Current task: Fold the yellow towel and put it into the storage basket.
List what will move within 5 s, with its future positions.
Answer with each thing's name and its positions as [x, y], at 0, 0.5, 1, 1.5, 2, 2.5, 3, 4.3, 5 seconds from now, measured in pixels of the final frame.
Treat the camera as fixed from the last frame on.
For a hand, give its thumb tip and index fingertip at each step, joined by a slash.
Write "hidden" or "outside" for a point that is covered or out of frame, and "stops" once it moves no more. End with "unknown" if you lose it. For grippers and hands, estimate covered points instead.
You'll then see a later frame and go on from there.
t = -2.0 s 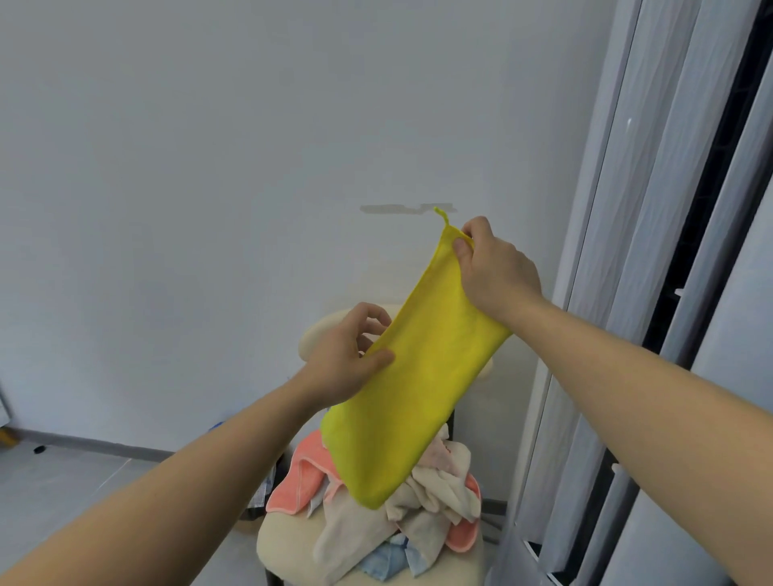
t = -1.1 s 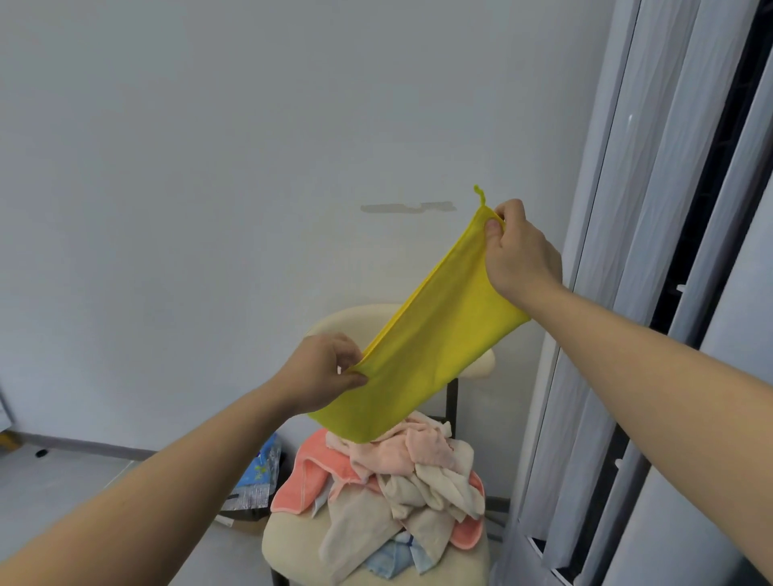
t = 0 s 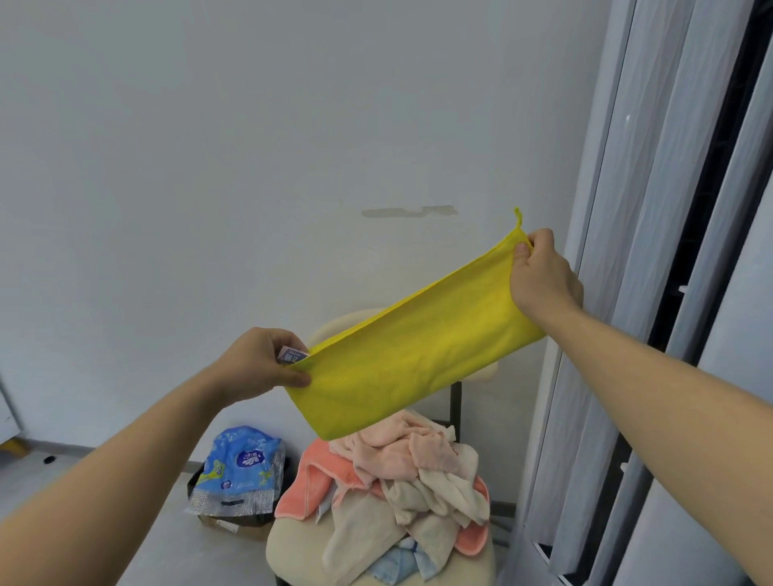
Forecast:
yellow towel: [414, 342] [414, 344] [400, 338] [390, 329] [396, 346] [397, 351] [395, 429] [388, 494] [359, 485]
left hand: [307, 386]/[307, 363] [298, 354]/[298, 352] [279, 333]/[284, 342] [263, 321]/[253, 331] [268, 339]/[290, 340] [297, 336]/[299, 320] [308, 386]/[308, 362] [408, 406]/[412, 416] [377, 435]/[399, 411]
right hand: [528, 241]/[529, 252] [535, 253]/[535, 262] [513, 266]/[516, 271] [499, 241]/[502, 249] [508, 276]/[516, 294] [502, 287]/[505, 283] [478, 386]/[472, 369] [422, 435]/[392, 400] [398, 435]/[404, 398]

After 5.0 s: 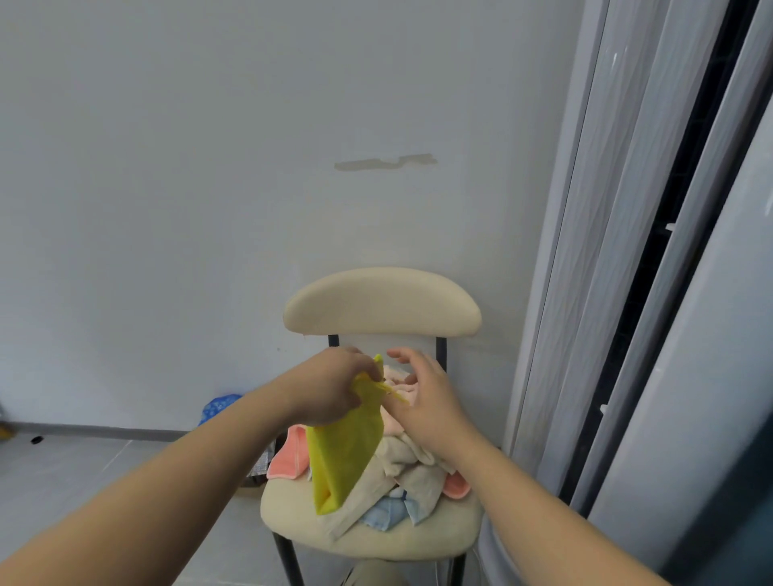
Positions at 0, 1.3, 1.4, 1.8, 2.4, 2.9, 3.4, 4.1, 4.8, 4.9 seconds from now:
yellow towel: [343, 445] [376, 409] [374, 412] [372, 397] [395, 400] [380, 450] [390, 270] [410, 287] [396, 333] [395, 349]
left hand: [359, 395]/[381, 370] [344, 367]/[336, 351] [339, 376]/[341, 351] [340, 362]/[345, 370] [365, 365]/[361, 368] [360, 417]/[353, 421] [338, 264]/[349, 254] [349, 280]/[362, 248] [341, 321]/[351, 318] [347, 343]/[357, 336]
right hand: [380, 394]/[385, 356] [404, 359]/[410, 338] [402, 364]/[402, 346] [403, 354]/[412, 357] [424, 337]/[430, 341] [410, 423]/[407, 412] [429, 286]/[430, 253] [461, 276]/[450, 246] [450, 316]/[430, 312] [449, 336]/[426, 330]

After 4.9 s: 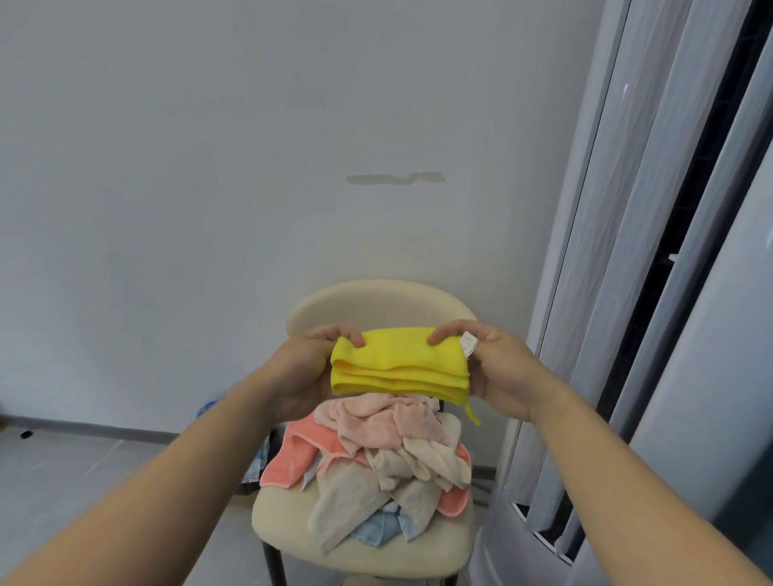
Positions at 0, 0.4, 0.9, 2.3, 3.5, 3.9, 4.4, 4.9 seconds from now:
yellow towel: [400, 361] [400, 454] [401, 468] [33, 220] outside outside outside outside
left hand: [352, 353]/[364, 346] [375, 442]/[382, 432] [371, 463]/[384, 455] outside outside outside outside outside
right hand: [453, 351]/[432, 343] [428, 449]/[423, 436] [430, 470]/[418, 457] [79, 217]/[85, 214] outside outside outside outside

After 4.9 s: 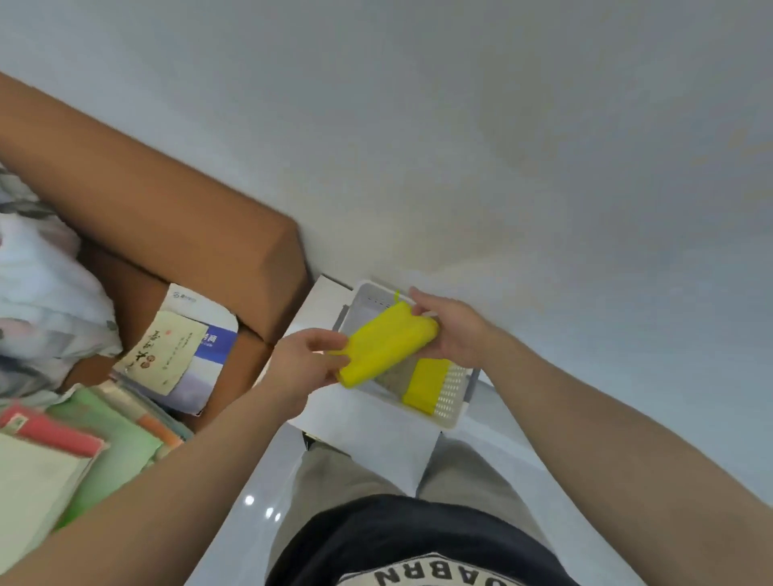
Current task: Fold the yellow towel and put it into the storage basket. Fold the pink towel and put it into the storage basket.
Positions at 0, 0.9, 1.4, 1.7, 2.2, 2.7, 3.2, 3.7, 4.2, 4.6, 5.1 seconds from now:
yellow towel: [385, 343] [377, 338] [373, 341] [378, 344] [366, 345] [375, 365] [375, 365] [375, 365] hidden hidden hidden
left hand: [346, 364]/[342, 346] [359, 332]/[354, 322] [354, 341]/[355, 321] [359, 342]/[369, 322] [353, 352]/[373, 319] [363, 373]/[356, 368] [500, 460]/[495, 433] outside outside outside outside
right hand: [404, 301]/[408, 314] [372, 357]/[373, 349] [375, 353]/[378, 350] [384, 349]/[395, 339] [366, 370]/[384, 328] [425, 410]/[425, 390] [559, 532]/[564, 500] outside outside outside outside

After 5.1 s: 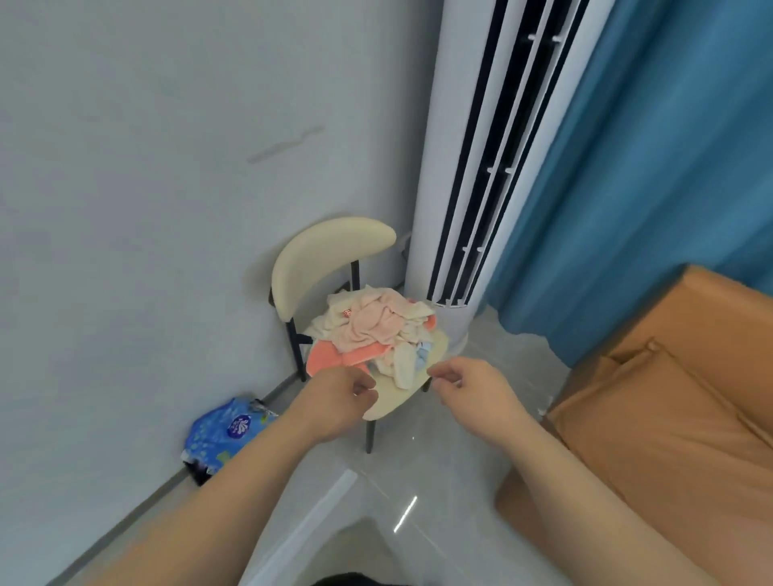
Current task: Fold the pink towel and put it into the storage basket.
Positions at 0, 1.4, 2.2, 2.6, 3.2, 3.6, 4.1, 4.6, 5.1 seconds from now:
pale pink towel: [372, 319] [372, 319] [377, 314] [395, 291] [406, 271] [409, 262] [412, 263] [431, 262] [433, 263]
left hand: [373, 391]/[375, 383] [421, 290]/[416, 295] [399, 331]/[398, 327] [404, 291]/[400, 281] [433, 216]/[427, 232] [410, 245]/[412, 239] [396, 262]/[400, 253] [419, 245]/[420, 243] [481, 225]/[470, 237]
right hand: [439, 377]/[425, 368] [438, 283]/[433, 287] [415, 307]/[402, 304] [425, 276]/[417, 261] [440, 215]/[441, 217] [453, 198]/[447, 201] [449, 206]/[452, 208] [447, 195]/[468, 201] [455, 195]/[441, 192]

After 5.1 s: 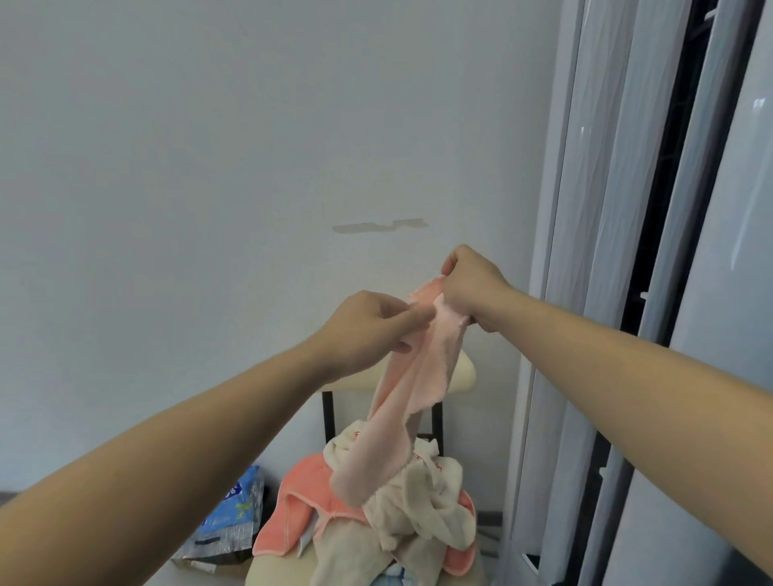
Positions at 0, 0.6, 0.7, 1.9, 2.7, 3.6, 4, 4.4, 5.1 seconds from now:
pale pink towel: [408, 387] [432, 362] [414, 392] [395, 379] [400, 405] [397, 411] [370, 442] [386, 445] [376, 362]
left hand: [431, 313]/[424, 339] [436, 370]/[425, 340] [409, 344]/[414, 335] [356, 304]/[350, 292] [359, 304]/[352, 319] [382, 343]/[357, 336] [396, 330]/[388, 339] [388, 335]/[384, 343] [354, 367]/[362, 337]
right hand: [461, 281]/[442, 271] [441, 290]/[437, 289] [445, 292]/[438, 291] [467, 304]/[456, 315] [445, 321]/[440, 314] [461, 321]/[442, 325] [382, 321]/[390, 319] [379, 323]/[383, 321] [457, 255]/[459, 254]

